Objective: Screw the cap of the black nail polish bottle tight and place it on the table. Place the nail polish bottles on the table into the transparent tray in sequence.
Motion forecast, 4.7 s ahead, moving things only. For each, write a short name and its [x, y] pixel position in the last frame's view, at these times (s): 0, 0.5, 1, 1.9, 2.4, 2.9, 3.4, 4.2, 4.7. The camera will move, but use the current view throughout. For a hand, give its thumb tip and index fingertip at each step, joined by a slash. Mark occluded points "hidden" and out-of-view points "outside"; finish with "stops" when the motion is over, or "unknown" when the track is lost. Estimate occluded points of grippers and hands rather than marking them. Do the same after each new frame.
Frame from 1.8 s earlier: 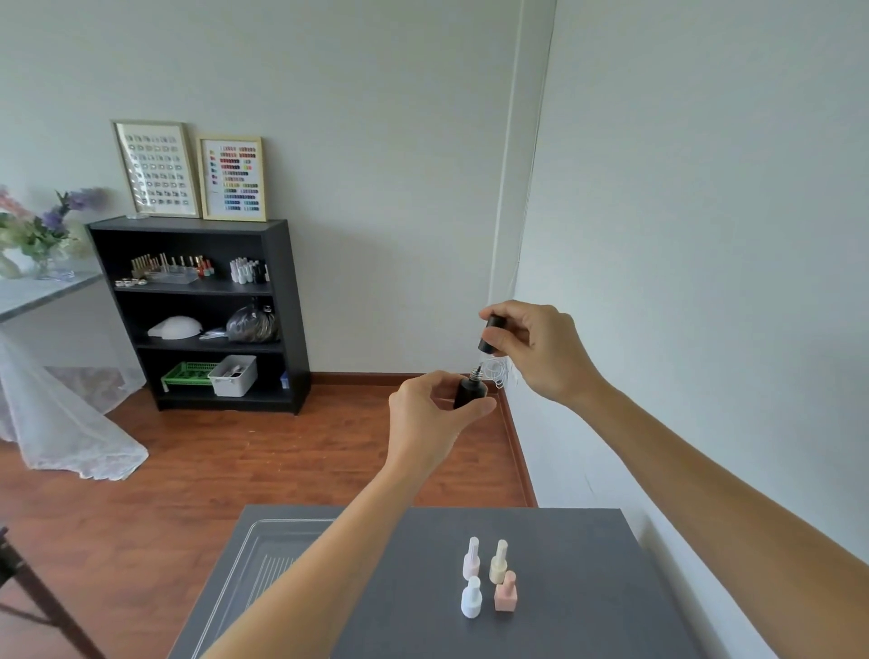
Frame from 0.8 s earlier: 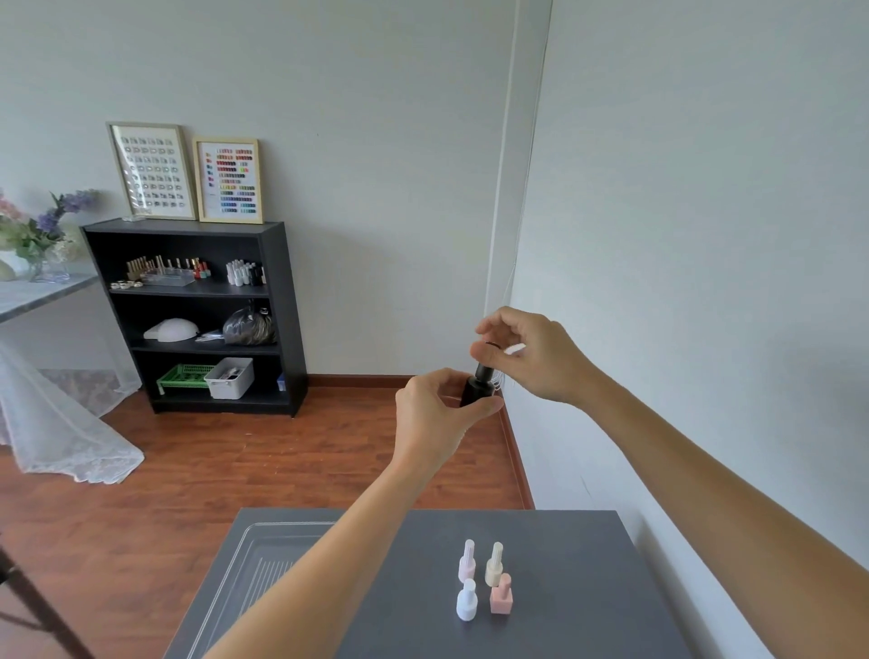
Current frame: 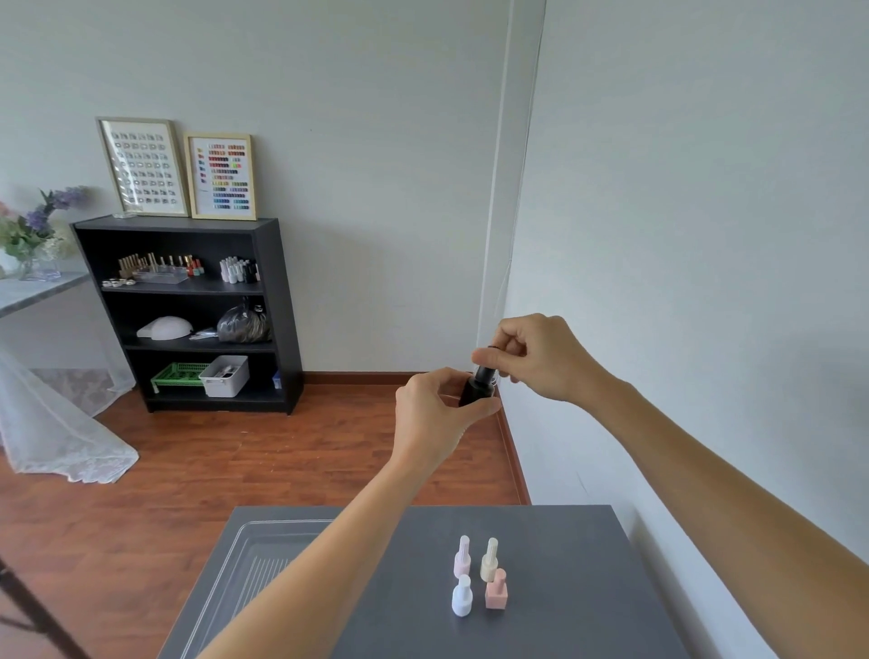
black nail polish bottle: [477, 390] [478, 394] [475, 407] [525, 527] [502, 523] [369, 525] [323, 536] stops
black nail polish brush cap: [486, 370] [488, 375] [481, 383] [538, 502] [516, 501] [382, 500] [329, 517] [325, 524] [325, 524]
white nail polish bottle: [462, 598] [462, 598] [462, 598] [468, 589] [454, 589] [321, 539] [294, 531] [302, 539] [307, 543]
left hand: [500, 398]/[485, 387] [503, 403]/[489, 390] [497, 412]/[485, 401] [457, 593]/[468, 578] [437, 578]/[444, 572] [313, 534]/[309, 528] [284, 525]/[289, 525] [325, 522]/[321, 492] [443, 535]/[449, 504]
right hand: [474, 355]/[496, 365] [476, 359]/[492, 367] [475, 373]/[474, 369] [530, 504]/[533, 495] [516, 511]/[507, 496] [380, 507]/[374, 497] [327, 522]/[323, 516] [348, 515]/[344, 500] [487, 523]/[482, 508]

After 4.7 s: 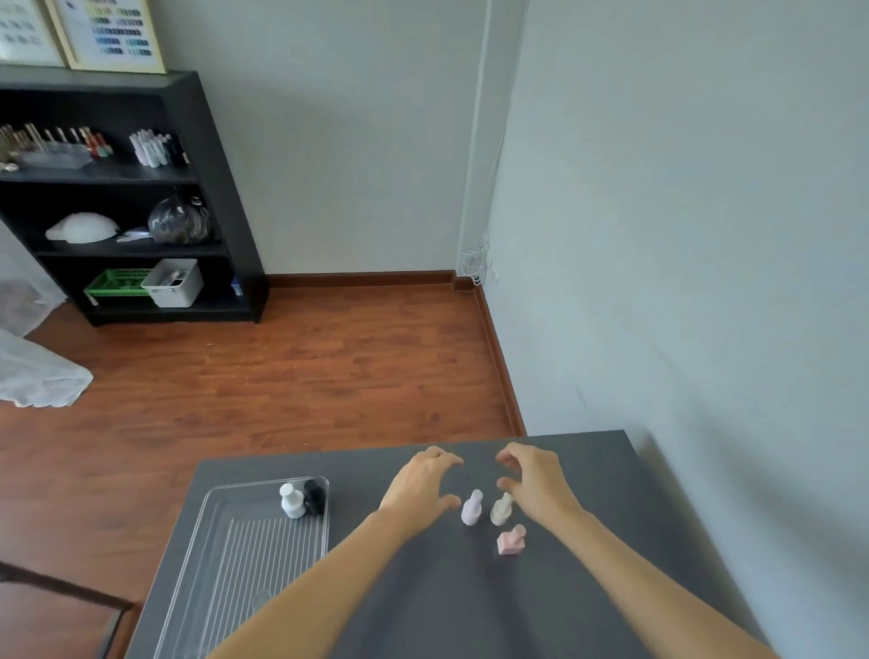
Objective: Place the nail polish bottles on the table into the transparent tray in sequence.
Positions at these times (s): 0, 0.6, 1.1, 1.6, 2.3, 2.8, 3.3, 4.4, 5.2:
pale pink nail polish bottle: [471, 510] [473, 513] [406, 490] [258, 511] stops
cream nail polish bottle: [501, 511] [503, 511] [438, 481] [289, 503] [270, 500] stops
square pink nail polish bottle: [511, 541] [511, 541] [511, 541] hidden hidden hidden hidden [359, 527] [227, 509]
left hand: [457, 497]/[460, 457] [464, 501]/[473, 498] [402, 477]/[402, 471] [244, 498]/[247, 488] [236, 496]/[246, 490] [245, 496]/[249, 478] [246, 603]/[244, 578] [253, 649]/[247, 623] [251, 650]/[247, 623]
right hand: [508, 480]/[500, 462] [529, 503]/[512, 508] [456, 467]/[449, 471] [295, 482]/[290, 483] [270, 487]/[264, 492] [266, 492]/[263, 472] [392, 511]/[385, 501] [364, 518]/[366, 513] [224, 493]/[216, 494]

